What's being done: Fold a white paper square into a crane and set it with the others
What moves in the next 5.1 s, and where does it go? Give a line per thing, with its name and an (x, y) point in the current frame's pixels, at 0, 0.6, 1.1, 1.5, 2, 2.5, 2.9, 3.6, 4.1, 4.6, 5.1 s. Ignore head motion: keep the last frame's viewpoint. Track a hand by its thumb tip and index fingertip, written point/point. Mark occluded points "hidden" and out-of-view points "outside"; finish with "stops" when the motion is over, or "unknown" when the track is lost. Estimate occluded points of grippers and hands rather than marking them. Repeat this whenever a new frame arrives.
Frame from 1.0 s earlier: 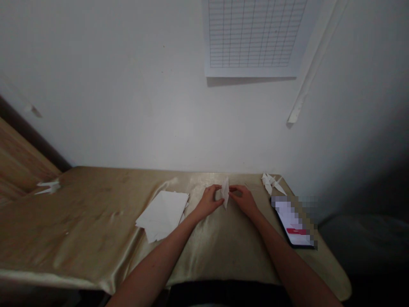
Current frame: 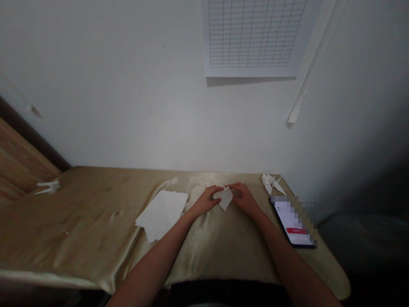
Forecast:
left hand: (219, 200)/(223, 190) (214, 203)/(222, 199) (223, 205)/(224, 198) (224, 208)/(224, 198) (223, 208)/(225, 197) (224, 209)/(225, 193) stops
right hand: (233, 196)/(226, 187) (231, 201)/(224, 200) (228, 203)/(224, 199) (229, 200)/(225, 197) (229, 199)/(225, 197) (229, 200)/(226, 195) (229, 201)/(224, 193) (229, 201)/(225, 192) (230, 202)/(231, 198) (233, 203)/(237, 203) (232, 204)/(226, 193)

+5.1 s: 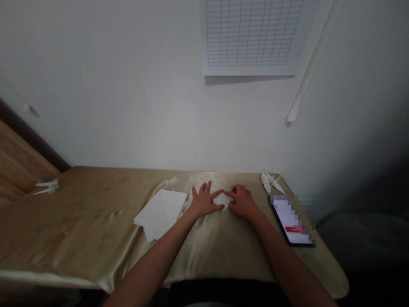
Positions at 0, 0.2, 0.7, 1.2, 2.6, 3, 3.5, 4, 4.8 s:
left hand: (225, 208)/(223, 190) (224, 208)/(223, 190) (224, 208)/(222, 190) (224, 209)/(223, 190) (218, 207)/(215, 199) (215, 205)/(212, 203) (221, 203)/(220, 194) (222, 202)/(222, 192) (217, 205)/(214, 202)
right hand: (231, 203)/(224, 192) (229, 203)/(223, 191) (231, 198)/(231, 198) (232, 199)/(235, 200) (227, 198)/(224, 192) (227, 198)/(224, 192) (227, 198)/(224, 191) (226, 199)/(224, 192) (227, 199)/(233, 200)

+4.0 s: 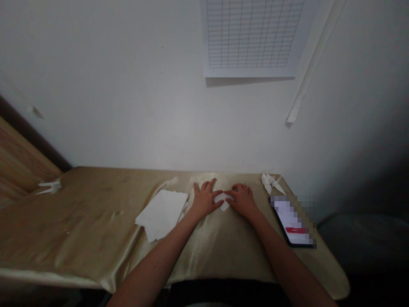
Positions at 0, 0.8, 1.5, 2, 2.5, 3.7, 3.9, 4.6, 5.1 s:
left hand: (223, 202)/(223, 193) (218, 205)/(214, 202) (218, 204)/(215, 199) (225, 210)/(221, 196) (220, 206)/(221, 199) (218, 203)/(220, 198) (219, 207)/(219, 194) (222, 211)/(221, 198) (224, 208)/(220, 197)
right hand: (227, 199)/(225, 192) (228, 199)/(234, 200) (229, 199)/(236, 198) (232, 200)/(229, 196) stops

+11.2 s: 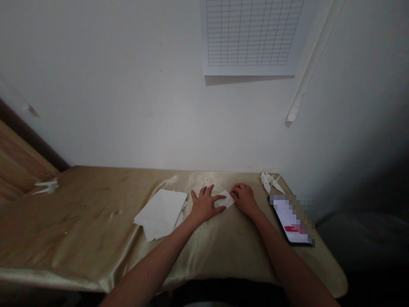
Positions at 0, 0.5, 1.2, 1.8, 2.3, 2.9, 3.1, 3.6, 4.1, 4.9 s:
right hand: (232, 193)/(231, 194) (231, 197)/(231, 195) (227, 204)/(231, 195) (226, 208)/(231, 195) (230, 199)/(231, 195) (229, 201)/(231, 195) (227, 206)/(231, 195) (228, 204)/(231, 194) (233, 194)/(232, 194) (232, 194)/(231, 194)

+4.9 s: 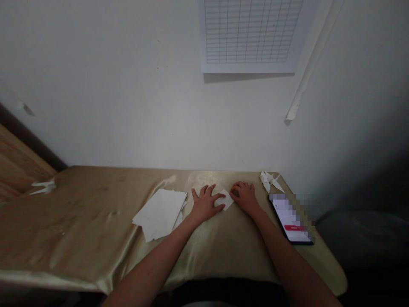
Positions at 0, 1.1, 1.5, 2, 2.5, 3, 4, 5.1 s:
left hand: (224, 207)/(224, 197) (223, 206)/(224, 197) (224, 206)/(225, 197) (224, 212)/(225, 198) (223, 210)/(224, 197) (219, 209)/(220, 199) (218, 200)/(218, 200) (219, 198)/(219, 198)
right hand: (231, 193)/(231, 193) (228, 202)/(231, 194) (232, 194)/(231, 193) (232, 193)/(231, 192) (228, 201)/(224, 194) (228, 201)/(223, 196) (224, 204)/(224, 201) (226, 201)/(223, 197)

